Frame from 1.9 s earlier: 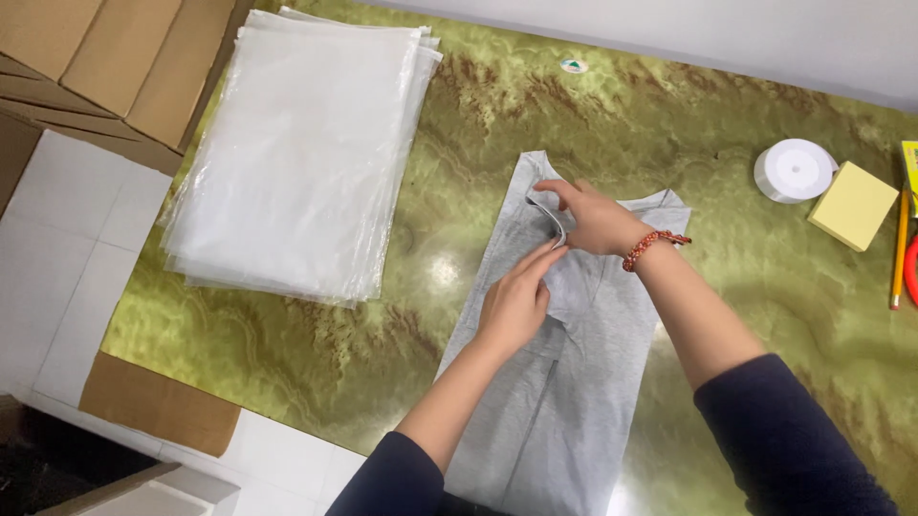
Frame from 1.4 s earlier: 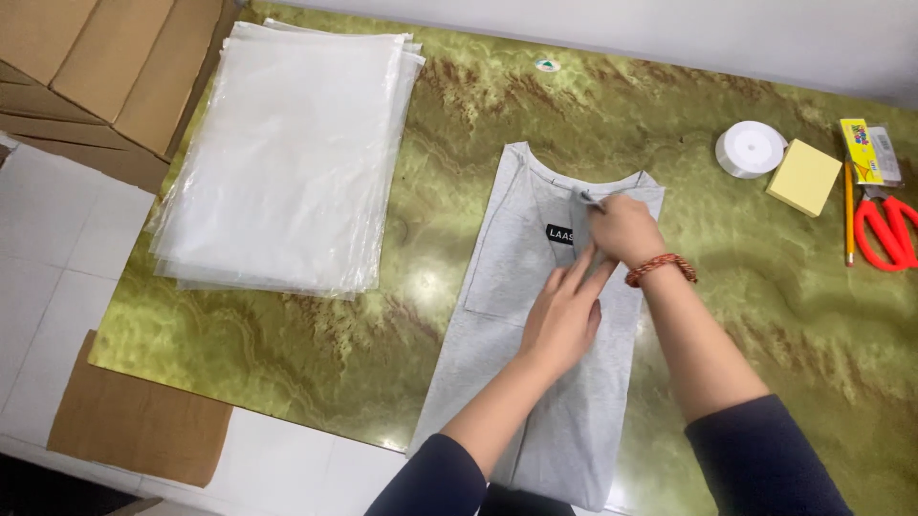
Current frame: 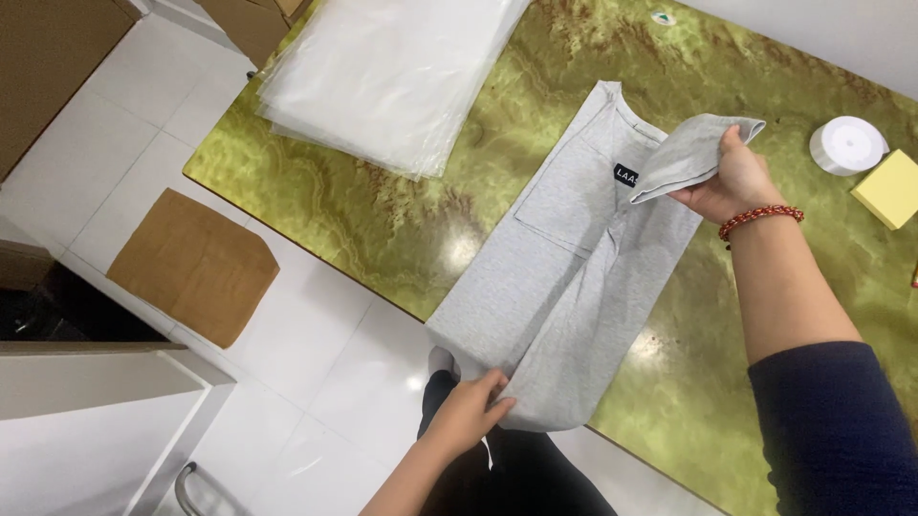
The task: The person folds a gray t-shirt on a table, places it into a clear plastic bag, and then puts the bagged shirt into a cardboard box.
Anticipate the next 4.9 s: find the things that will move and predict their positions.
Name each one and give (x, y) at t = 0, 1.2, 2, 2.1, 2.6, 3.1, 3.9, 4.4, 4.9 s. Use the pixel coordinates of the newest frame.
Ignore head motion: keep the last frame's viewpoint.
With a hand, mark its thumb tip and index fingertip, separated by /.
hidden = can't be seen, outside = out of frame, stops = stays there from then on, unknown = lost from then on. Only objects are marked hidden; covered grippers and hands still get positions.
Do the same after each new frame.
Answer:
gray t-shirt: (567, 272) (570, 244) (580, 244) (583, 243) (582, 236) stops
left hand: (513, 403)/(501, 396) (471, 364)/(460, 368) (549, 272)/(541, 271) (548, 270)/(539, 271) (555, 261)/(550, 254) (567, 248)/(559, 249) (557, 248)/(546, 254) (578, 240)/(567, 238) (568, 207)/(559, 210)
right hand: (730, 122)/(692, 129) (649, 90)/(618, 115) (650, 253)/(664, 256) (656, 253)/(666, 256) (677, 164)/(680, 157) (652, 138)/(657, 138) (664, 132)/(669, 135) (712, 153)/(720, 143) (711, 143)/(718, 142)

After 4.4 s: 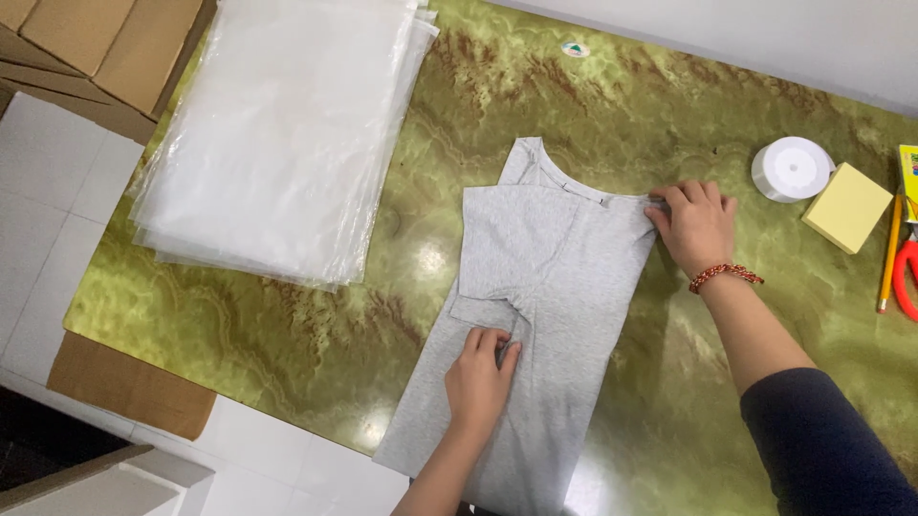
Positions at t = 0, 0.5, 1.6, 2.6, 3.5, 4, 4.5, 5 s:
gray t-shirt: (524, 330) (525, 329) (533, 309) (531, 310) (527, 319) (521, 330) (523, 342) (527, 333)
left hand: (517, 347)/(506, 343) (498, 318)/(490, 319) (479, 206)/(457, 188) (490, 283)/(470, 201) (467, 213)/(462, 206) (576, 363)/(585, 337) (475, 322)/(467, 304) (472, 311)/(466, 295)
right hand: (648, 210)/(655, 195) (646, 196)/(653, 194) (677, 192)/(674, 187) (604, 256)/(671, 184) (612, 247)/(642, 211) (626, 273)/(584, 278) (606, 260)/(615, 260) (606, 218)/(613, 221)

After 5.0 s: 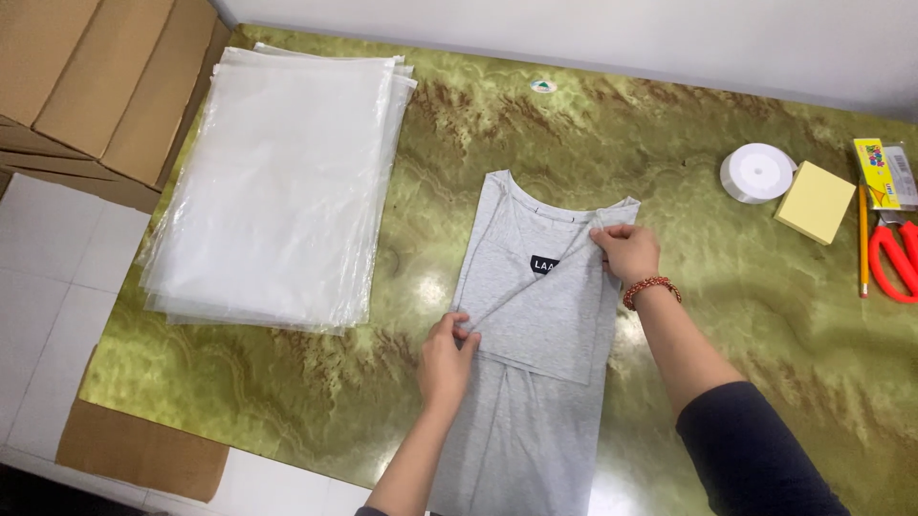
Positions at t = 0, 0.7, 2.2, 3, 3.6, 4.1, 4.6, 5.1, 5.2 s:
gray t-shirt: (531, 351) (519, 362) (550, 279) (534, 319) (541, 283) (551, 265) (547, 270) stops
left hand: (475, 336)/(468, 321) (509, 397)/(491, 400) (517, 264)/(520, 232) (405, 443)/(446, 386) (461, 354)/(457, 346) (463, 318)/(457, 311) (433, 391)/(460, 366) (510, 410)/(520, 364) (491, 410)/(498, 358)
right hand: (592, 234)/(599, 236) (583, 358)/(597, 364) (542, 246)/(550, 212) outside/(560, 461) (595, 393)/(607, 393) (597, 362)/(623, 338) (559, 444)/(559, 394) (516, 395)/(535, 348) (544, 392)/(570, 348)

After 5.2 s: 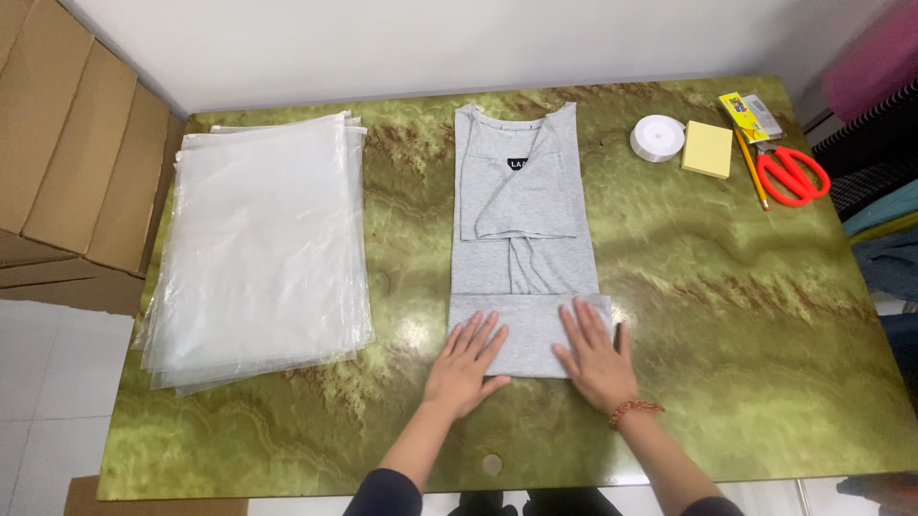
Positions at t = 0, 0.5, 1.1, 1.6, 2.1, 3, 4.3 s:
gray t-shirt: (525, 248) (527, 248) (524, 255) (518, 271) (518, 364) (518, 340) (515, 341)
left hand: (511, 378)/(506, 325) (452, 374)/(458, 356) (454, 363)/(458, 360) (452, 388)/(453, 379) (425, 393)/(430, 394) (444, 252)/(450, 266) (458, 410)/(448, 410)
right hand: (552, 347)/(562, 306) (583, 387)/(582, 341) (525, 388)/(524, 342) (600, 393)/(576, 366) (611, 415)/(597, 396) (567, 266)/(570, 263) (593, 408)/(596, 410)

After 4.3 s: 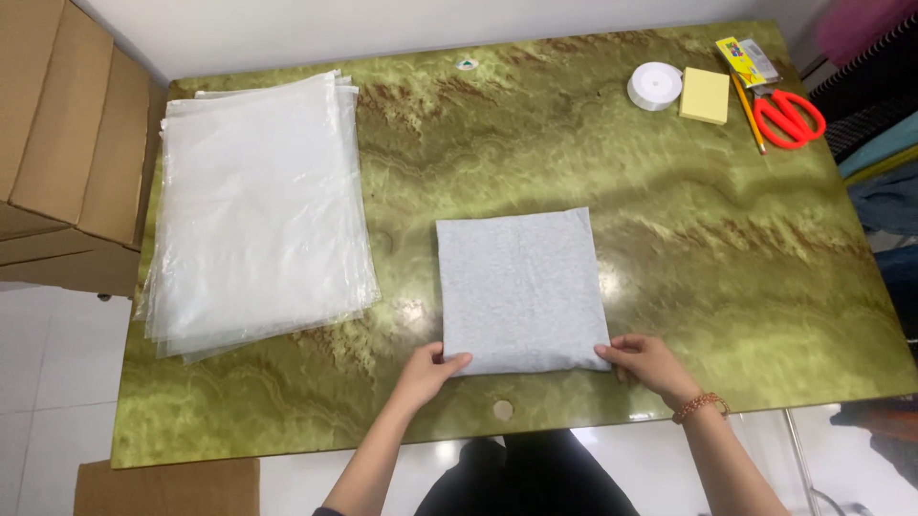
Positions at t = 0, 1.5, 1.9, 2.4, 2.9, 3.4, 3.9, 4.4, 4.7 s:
gray t-shirt: (521, 292) (527, 298) (523, 302) (506, 222) (492, 207) (493, 219) stops
clear plastic bag: hidden hidden hidden hidden (254, 207) (253, 219) (251, 227) (241, 226) (249, 248)
left hand: (469, 360)/(458, 362) (487, 281)/(468, 254) (466, 264)/(453, 266) (437, 191)/(428, 193) (347, 290)/(325, 269) (327, 293)/(327, 293) (339, 326)/(326, 313) (313, 316)/(310, 318) (289, 358)/(289, 355)
right hand: (601, 350)/(603, 353) (588, 263)/(616, 241) (568, 266)/(582, 271) (547, 179)/(557, 187) (457, 206)/(451, 160) (362, 277)/(350, 270) (355, 309)/(351, 287) (325, 267)/(339, 281) (318, 276)/(323, 280)

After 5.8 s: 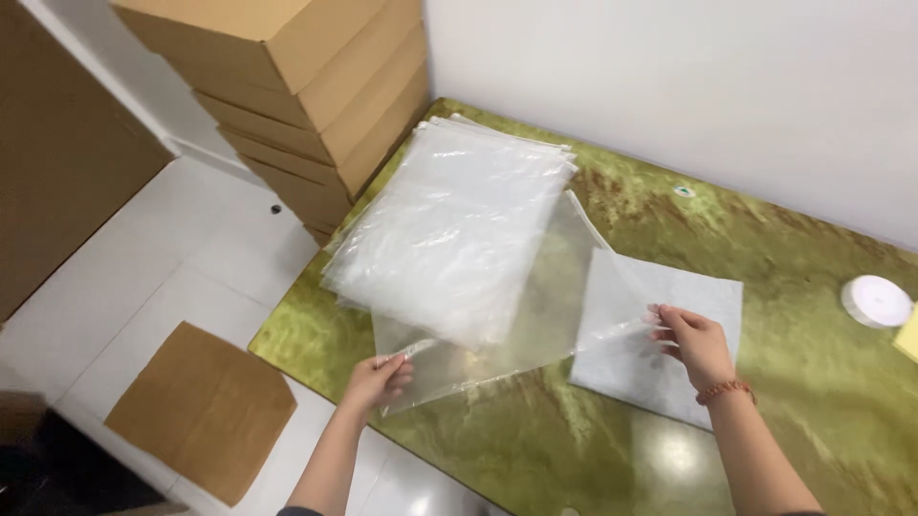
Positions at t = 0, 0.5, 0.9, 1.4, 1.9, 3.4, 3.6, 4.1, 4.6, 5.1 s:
clear plastic bag: (502, 294) (612, 318) (595, 298) (578, 289) (578, 298) (624, 294) (638, 293) (635, 276) (651, 290) (640, 222)
left hand: (404, 354)/(406, 359) (535, 310)/(569, 275) (660, 391)/(651, 382) (599, 375)/(607, 367) (552, 373)/(549, 372) (576, 393)/(570, 391) (594, 387)/(593, 379) (608, 364)/(594, 335) (618, 334)/(660, 295) (590, 310)/(631, 264)
right hand: (661, 307)/(659, 311) (717, 462)/(706, 445) (628, 432)/(622, 399) (731, 364)/(708, 371) (705, 327)/(698, 339) (794, 340)/(804, 342) (705, 357)/(701, 360) (628, 372)/(657, 318) (611, 310)/(618, 282) (616, 255)/(642, 183)

